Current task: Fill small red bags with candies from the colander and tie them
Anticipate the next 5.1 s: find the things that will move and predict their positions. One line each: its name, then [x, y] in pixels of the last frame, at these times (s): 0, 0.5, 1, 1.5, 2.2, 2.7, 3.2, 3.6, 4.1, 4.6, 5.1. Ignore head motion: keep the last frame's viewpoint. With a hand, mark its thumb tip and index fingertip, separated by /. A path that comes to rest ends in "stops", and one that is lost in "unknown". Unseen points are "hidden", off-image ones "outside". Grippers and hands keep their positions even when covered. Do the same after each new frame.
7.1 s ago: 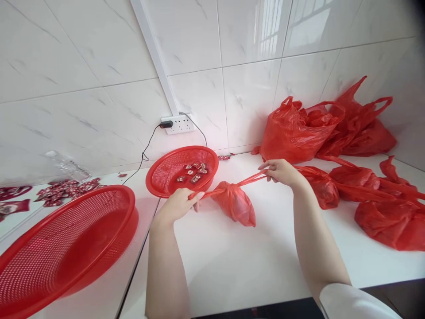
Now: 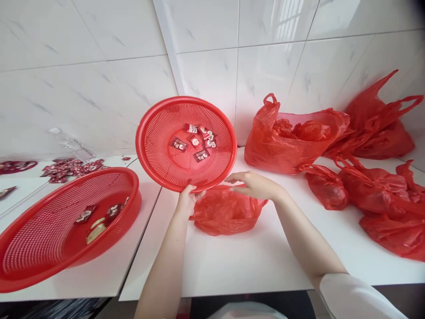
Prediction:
red plastic colander: [187, 144] [205, 139] [197, 142] [194, 141] [209, 138] [193, 142] [195, 139] [215, 142] [202, 142] [220, 137] [194, 137]
bunch of red wrapped candies: [197, 141] [215, 177] [212, 176] [214, 175] [212, 175] [213, 177] [224, 214] stops
left hand: [197, 186]/[196, 185] [211, 192]/[213, 181] [207, 190]/[209, 184] [206, 190]/[208, 185] [211, 193]/[212, 183] [204, 189]/[206, 184] [206, 190]/[210, 184] [211, 193]/[213, 188] [206, 190]/[211, 187] [214, 194]/[215, 186] [200, 186]/[202, 183]
right hand: [232, 189]/[222, 184] [223, 192]/[219, 175] [225, 185]/[218, 185] [230, 185]/[225, 182] [221, 195]/[218, 176] [228, 175]/[226, 176] [223, 181]/[227, 191] [221, 202]/[214, 187] [230, 184]/[225, 185] [220, 188]/[213, 175] [231, 185]/[232, 193]

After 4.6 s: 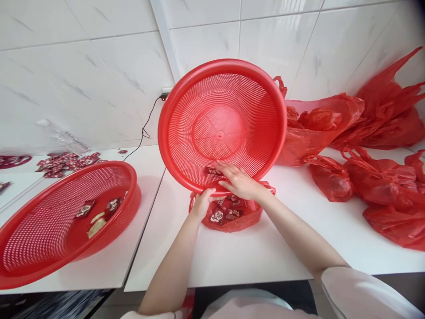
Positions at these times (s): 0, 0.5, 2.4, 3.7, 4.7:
small red plastic bag: [232, 212] [232, 212] [232, 212] [234, 213] [237, 198]
red plastic colander: [222, 127] [193, 126] [38, 278] [62, 237] [62, 237]
red plastic colander: [68, 222] [68, 222] hidden [175, 152] [175, 152]
bunch of red wrapped candies: [225, 211] [225, 211] [225, 211] [233, 207] hidden
bunch of red and gold wrapped candies: [98, 214] [98, 214] hidden [183, 158] [183, 158]
left hand: [215, 187]/[216, 179] [201, 180]/[202, 176] unknown
right hand: [221, 181]/[214, 168] [233, 178]/[234, 186] [139, 239]/[153, 239] [278, 187]/[277, 190] [245, 162]/[239, 157]

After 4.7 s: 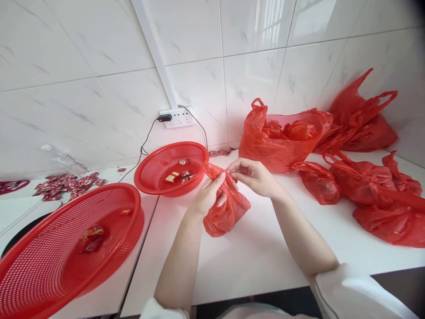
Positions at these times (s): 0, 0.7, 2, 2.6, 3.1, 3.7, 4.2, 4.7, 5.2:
small red plastic bag: [224, 206] [224, 198] [235, 194] [242, 197] [381, 181] [368, 180] stops
small red plastic bag: hidden hidden hidden hidden hidden [299, 129] [248, 151] [222, 183] [223, 190]
left hand: [225, 172]/[229, 185] [215, 167]/[220, 179] [209, 174]/[207, 187] [217, 186]/[219, 187] [217, 190]/[218, 188] [217, 192]/[219, 190] [234, 188]/[213, 154] [217, 172]/[216, 165] [211, 163]/[217, 167]
right hand: [233, 174]/[228, 169] [244, 177]/[238, 173] [267, 169]/[282, 175] [245, 191]/[239, 190] [371, 162]/[362, 153] [303, 131]/[302, 124] [274, 142]/[275, 158] [259, 158]/[256, 159] [227, 185]/[224, 190]

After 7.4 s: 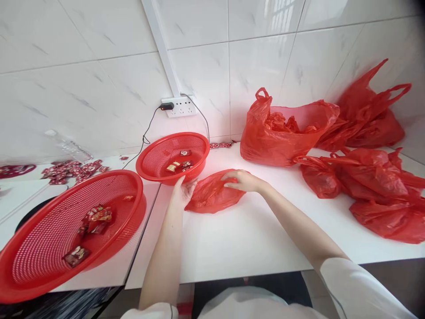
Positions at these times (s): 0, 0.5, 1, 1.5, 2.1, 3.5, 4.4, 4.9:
red plastic colander: [173, 157] [173, 156] [191, 138] [192, 138] [186, 134] [195, 134] [157, 131] [209, 139]
bunch of red and gold wrapped candies: [180, 163] [183, 162] [203, 158] [206, 164] [199, 162] [207, 161] [186, 157] [219, 166]
left hand: [188, 177]/[193, 179] [183, 180]/[185, 175] [203, 188]/[200, 180] [203, 187]/[200, 178] [202, 188]/[197, 179] [209, 184]/[207, 175] [190, 180]/[180, 171] [217, 188]/[213, 176]
right hand: [226, 186]/[221, 182] [222, 180]/[217, 180] [226, 173]/[221, 170] [223, 187]/[218, 185] [216, 172]/[218, 163] [213, 171]/[213, 172] [225, 165]/[222, 161] [212, 188]/[210, 177]

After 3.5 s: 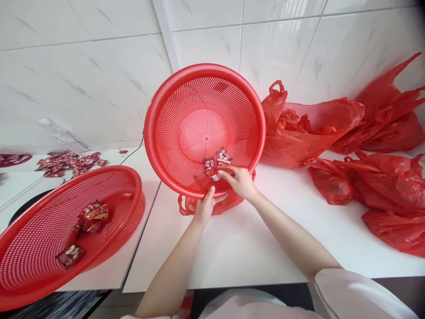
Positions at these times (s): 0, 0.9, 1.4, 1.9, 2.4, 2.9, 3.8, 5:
red plastic colander: [72, 234] [72, 234] [72, 234] [72, 234] [72, 234] [72, 234] [72, 234] [113, 197]
red plastic colander: [205, 131] [158, 125] [222, 139] [186, 135] [158, 129] [198, 121] [166, 133] [197, 101]
bunch of red and gold wrapped candies: [218, 164] [192, 157] [229, 168] [228, 171] [218, 186] [215, 202] stops
left hand: [215, 185]/[212, 174] [194, 179]/[183, 169] [223, 189]/[218, 176] [202, 181]/[199, 176] [190, 179]/[187, 173] [206, 187]/[203, 176] [190, 180]/[191, 177] [184, 187]/[177, 189]
right hand: [220, 171]/[218, 171] [231, 165]/[229, 160] [217, 189]/[214, 177] [232, 171]/[231, 171] [221, 177]/[220, 175] [224, 171]/[224, 154] [222, 178]/[221, 171] [257, 147]/[252, 152]

